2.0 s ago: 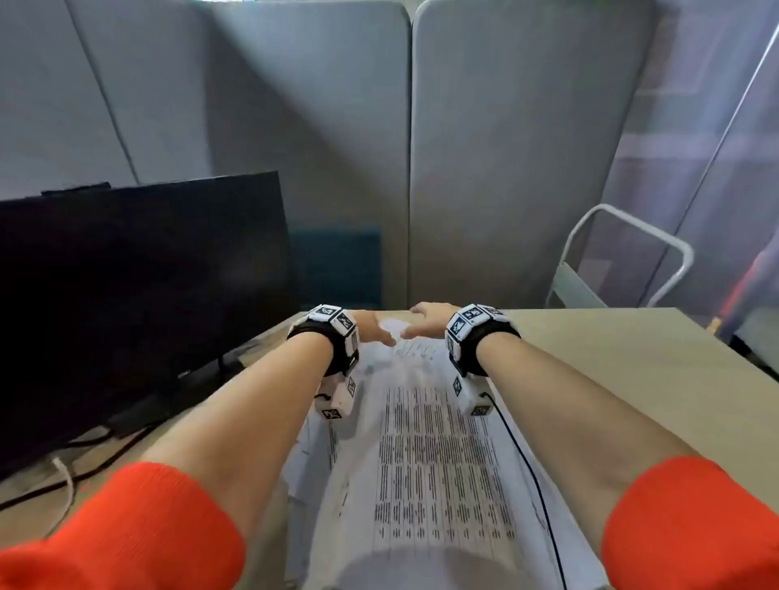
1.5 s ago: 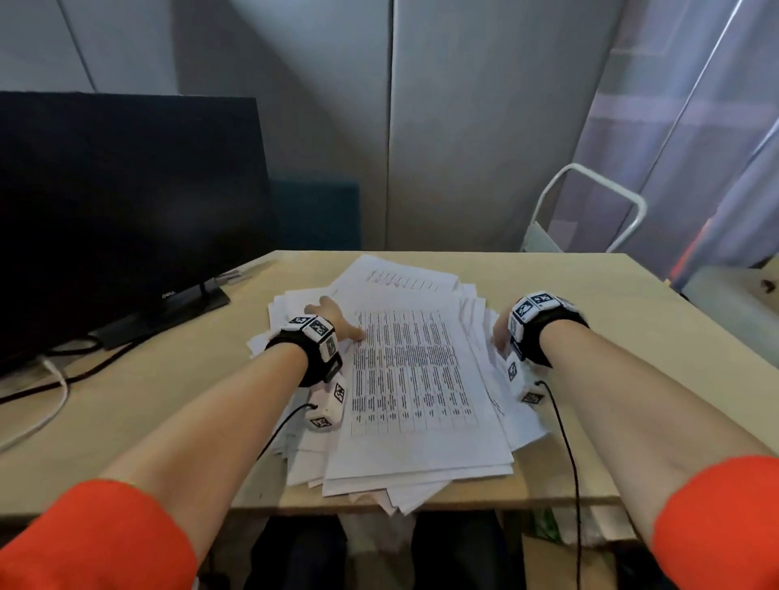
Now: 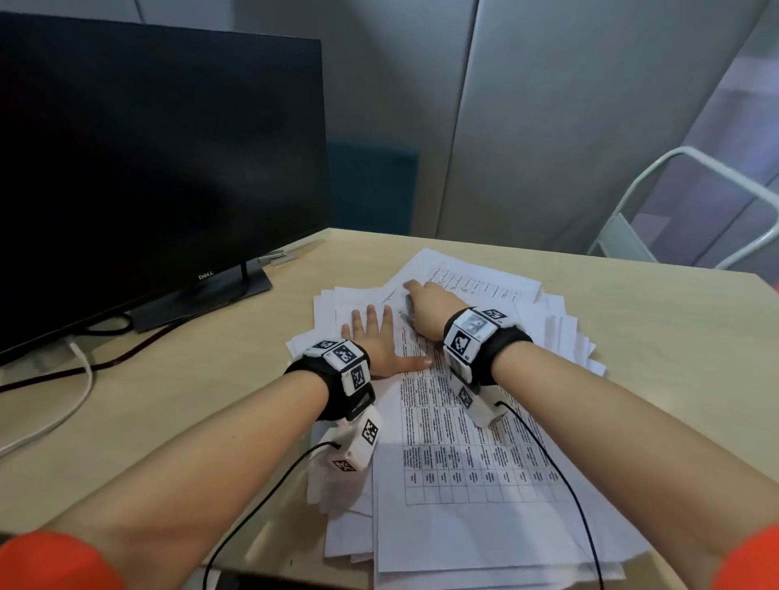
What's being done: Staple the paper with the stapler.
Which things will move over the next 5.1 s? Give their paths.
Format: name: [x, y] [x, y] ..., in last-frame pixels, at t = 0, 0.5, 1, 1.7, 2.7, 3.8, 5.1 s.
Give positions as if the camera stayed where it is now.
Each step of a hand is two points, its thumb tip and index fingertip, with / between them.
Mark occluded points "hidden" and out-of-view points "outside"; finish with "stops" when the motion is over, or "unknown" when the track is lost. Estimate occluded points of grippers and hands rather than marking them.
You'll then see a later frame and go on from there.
grey metal stapler: [411, 311] [401, 294] [429, 303] [478, 320] [458, 315] [576, 338] [450, 318]
set of printed sheets: [469, 435] [469, 435] [469, 435] [469, 435] [469, 435] [532, 369] [659, 384]
set of printed sheets: hidden hidden hidden hidden hidden [446, 469] [489, 431]
left hand: [429, 364]/[384, 307] [430, 360]/[379, 304] [420, 327]/[412, 303] [412, 314]/[424, 321] [394, 330]/[368, 307] [401, 343]/[368, 328] [439, 335]/[420, 338]
right hand: [413, 311]/[410, 288] [400, 290]/[398, 275] [418, 315]/[415, 272] [469, 296]/[462, 316] [468, 292]/[448, 296] [556, 326]/[576, 343] [440, 317]/[442, 298]

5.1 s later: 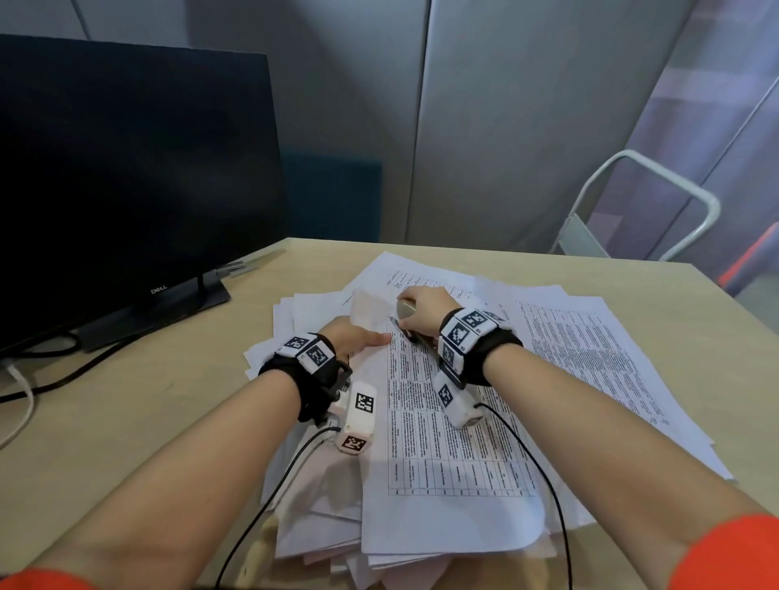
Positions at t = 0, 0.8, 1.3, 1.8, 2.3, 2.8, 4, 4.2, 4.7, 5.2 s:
grey metal stapler: [408, 319] [396, 310] [406, 314] [401, 316] [395, 295] [433, 326] [509, 332] [556, 329] [609, 351] [440, 332]
set of printed sheets: [448, 426] [454, 421] [448, 420] [449, 421] [454, 426] [447, 430] [450, 324] [500, 351] [581, 380] [610, 380]
set of printed sheets: hidden hidden hidden hidden hidden hidden [361, 233] [402, 402] [425, 419] [437, 423]
left hand: [396, 335]/[379, 340] [391, 340]/[373, 344] [383, 333]/[373, 342] [375, 325]/[371, 335] [381, 331]/[367, 333] [364, 349]/[336, 353] [379, 258]/[374, 245] [393, 333]/[354, 316] [380, 357]/[377, 340] [413, 345]/[371, 293]
right hand: [398, 318]/[400, 300] [390, 311]/[386, 296] [391, 304]/[399, 289] [386, 308]/[391, 289] [387, 297]/[382, 273] [427, 305]/[426, 319] [503, 298]/[494, 315] [539, 296]/[546, 327] [595, 336]/[622, 358] [440, 329]/[433, 305]

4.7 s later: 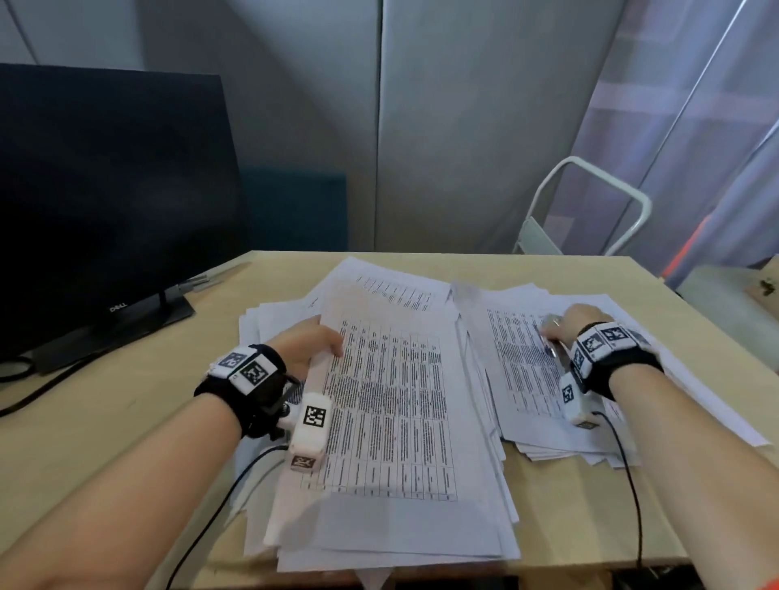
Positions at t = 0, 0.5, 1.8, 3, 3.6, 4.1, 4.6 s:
grey metal stapler: [555, 338] [400, 330] [333, 309] [452, 311] [555, 340] [473, 305] [397, 339]
set of printed sheets: [529, 365] [550, 361] [550, 361] [550, 361] hidden hidden hidden
set of printed sheets: [389, 414] [401, 416] [401, 416] [384, 352] [524, 359] [557, 359] [557, 359]
set of printed sheets: hidden hidden hidden hidden [350, 407] [409, 428] [405, 438]
left hand: [344, 358]/[342, 343] [376, 344]/[334, 298] [345, 335]/[345, 318] [345, 315]/[340, 304] [294, 335]/[274, 322] [354, 346]/[338, 308] [401, 379]/[366, 326]
right hand: [542, 325]/[566, 343] [399, 328]/[393, 306] [338, 324]/[323, 288] [450, 297]/[445, 309] [545, 336]/[576, 348] [469, 305]/[481, 312] [406, 338]/[384, 311]

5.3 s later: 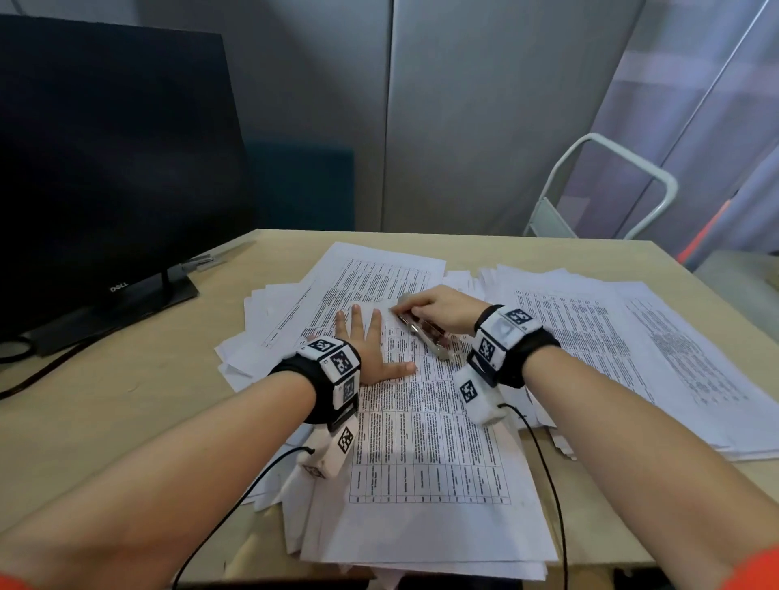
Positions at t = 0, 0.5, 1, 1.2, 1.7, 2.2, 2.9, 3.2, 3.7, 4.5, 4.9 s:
grey metal stapler: [422, 333] [432, 323] [424, 322] [429, 326] [455, 320] [348, 328] [430, 302] [438, 297] [474, 299] [598, 331] [460, 298]
set of printed sheets: [424, 432] [424, 432] [424, 432] [424, 432] [424, 432] [424, 432] [424, 432] [415, 428] [407, 326] [567, 348] [592, 354]
set of printed sheets: hidden hidden hidden hidden hidden hidden hidden hidden hidden [400, 364] [417, 397]
left hand: [413, 369]/[371, 312] [417, 377]/[392, 317] [419, 383]/[394, 320] [418, 383]/[393, 320] [418, 382]/[392, 319] [339, 347]/[350, 335] [297, 330]/[279, 336] [382, 337]/[360, 333] [372, 273]/[357, 268] [353, 351]/[341, 334] [375, 373]/[337, 321]
right hand: [415, 305]/[394, 307] [442, 327]/[416, 330] [430, 330]/[408, 318] [439, 324]/[413, 316] [449, 306]/[427, 299] [343, 332]/[307, 329] [430, 288]/[419, 292] [440, 287]/[420, 286] [466, 278]/[461, 297] [587, 327]/[619, 330] [454, 298]/[461, 280]

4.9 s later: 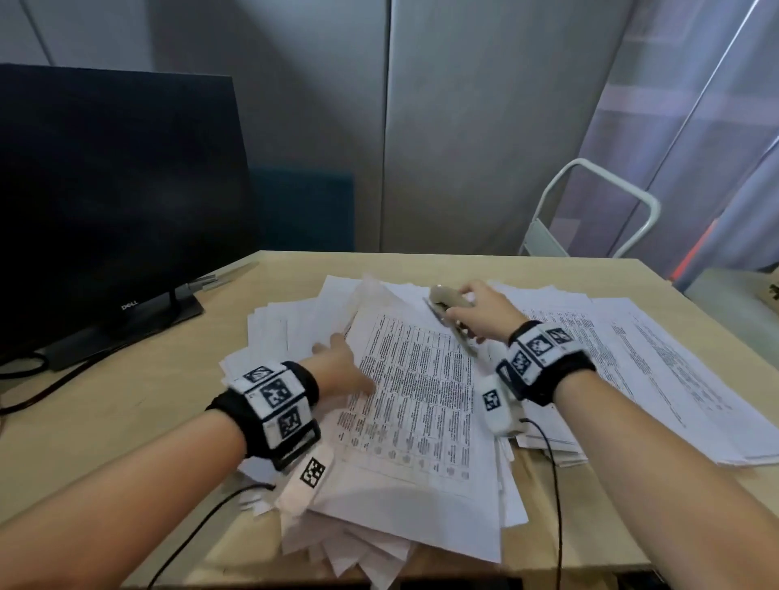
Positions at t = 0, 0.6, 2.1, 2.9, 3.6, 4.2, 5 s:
grey metal stapler: [452, 313] [392, 325] [322, 343] [428, 312] [497, 302] [542, 334] [414, 335]
set of printed sheets: [411, 408] [435, 419] [435, 419] [424, 416] [429, 348] [520, 364] [568, 358]
set of printed sheets: hidden hidden hidden hidden hidden [380, 366] [432, 429]
left hand: [371, 385]/[335, 336] [385, 395]/[364, 333] [310, 359]/[320, 354] [378, 355]/[352, 353] [367, 310]/[372, 294] [346, 331]/[307, 312] [404, 366]/[358, 317]
right hand: [445, 313]/[453, 296] [402, 325]/[384, 301] [330, 340]/[289, 334] [429, 304]/[420, 310] [488, 294]/[470, 299] [529, 332]/[544, 330] [414, 328]/[402, 305]

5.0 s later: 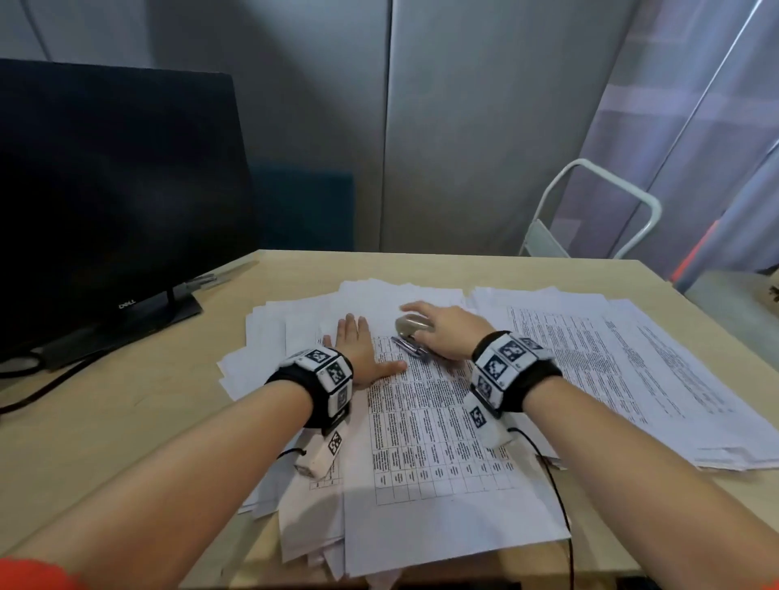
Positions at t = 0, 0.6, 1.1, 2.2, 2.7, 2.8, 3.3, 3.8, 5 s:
grey metal stapler: [414, 336] [388, 330] [393, 313] [397, 321] [375, 312] [353, 316] [381, 309] [446, 314] [467, 329]
set of printed sheets: [438, 432] [438, 432] [438, 432] [438, 432] [438, 432] [438, 432] [438, 432] [412, 424] [428, 391]
left hand: [404, 367]/[358, 317] [407, 372]/[357, 322] [406, 374]/[361, 323] [406, 373]/[379, 324] [376, 333]/[343, 303] [371, 344]/[360, 326] [168, 359]/[165, 357] [354, 347]/[335, 344] [352, 326]/[346, 327]
right hand: [414, 329]/[402, 305] [396, 327]/[383, 308] [394, 310]/[386, 287] [400, 316]/[403, 307] [374, 302]/[386, 292] [354, 306]/[364, 303] [391, 303]/[383, 310] [443, 310]/[430, 309] [461, 322]/[457, 324]

